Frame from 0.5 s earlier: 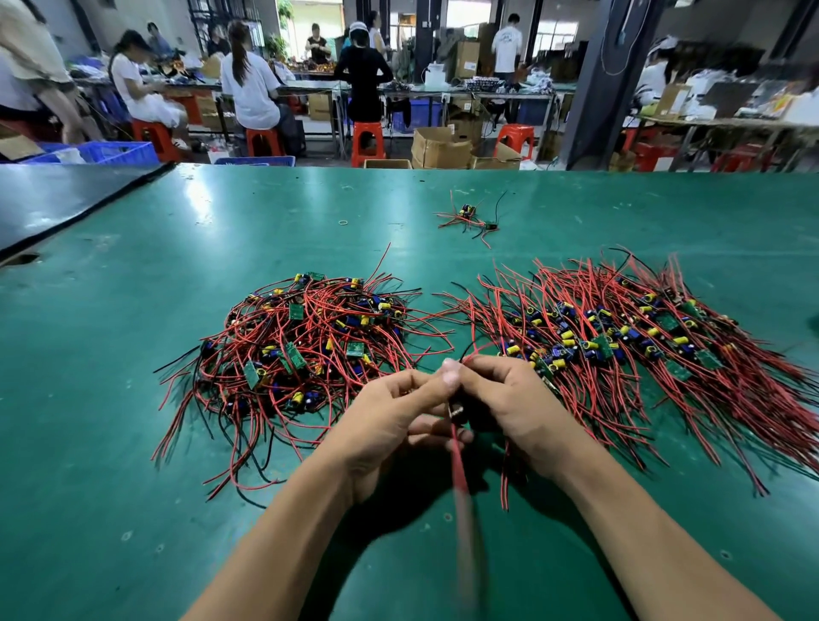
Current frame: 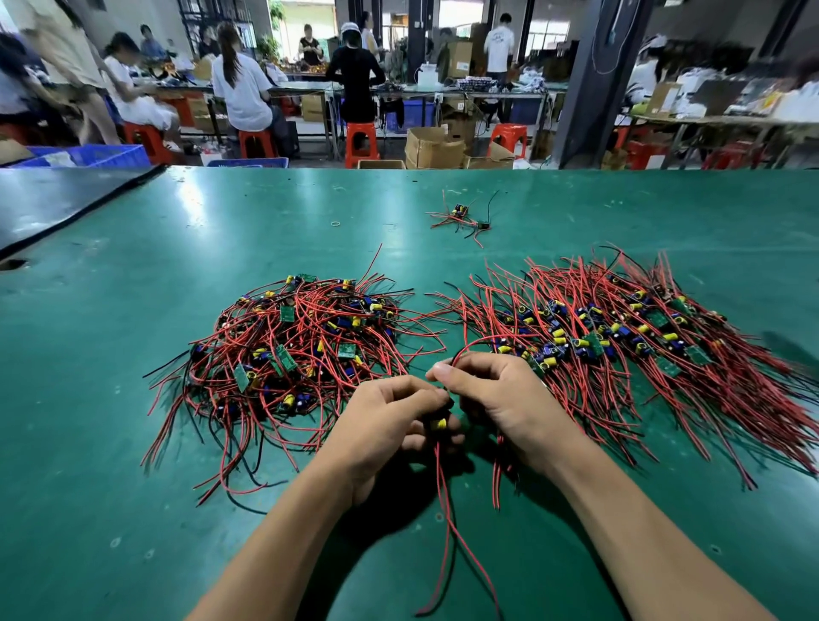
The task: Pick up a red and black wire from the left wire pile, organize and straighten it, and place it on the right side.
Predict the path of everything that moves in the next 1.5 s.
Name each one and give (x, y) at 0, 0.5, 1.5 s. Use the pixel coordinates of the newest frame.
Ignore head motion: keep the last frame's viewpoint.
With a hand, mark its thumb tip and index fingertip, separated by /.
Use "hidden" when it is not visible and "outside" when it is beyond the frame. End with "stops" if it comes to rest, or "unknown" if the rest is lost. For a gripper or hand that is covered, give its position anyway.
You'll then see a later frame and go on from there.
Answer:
small circuit board with red and black wires: (439, 420) (437, 439) (445, 390)
left hand: (444, 398)/(449, 405) (456, 417)/(457, 428) (450, 376)/(448, 353)
right hand: (432, 368)/(432, 386) (492, 325)/(484, 358) (520, 304)/(505, 316)

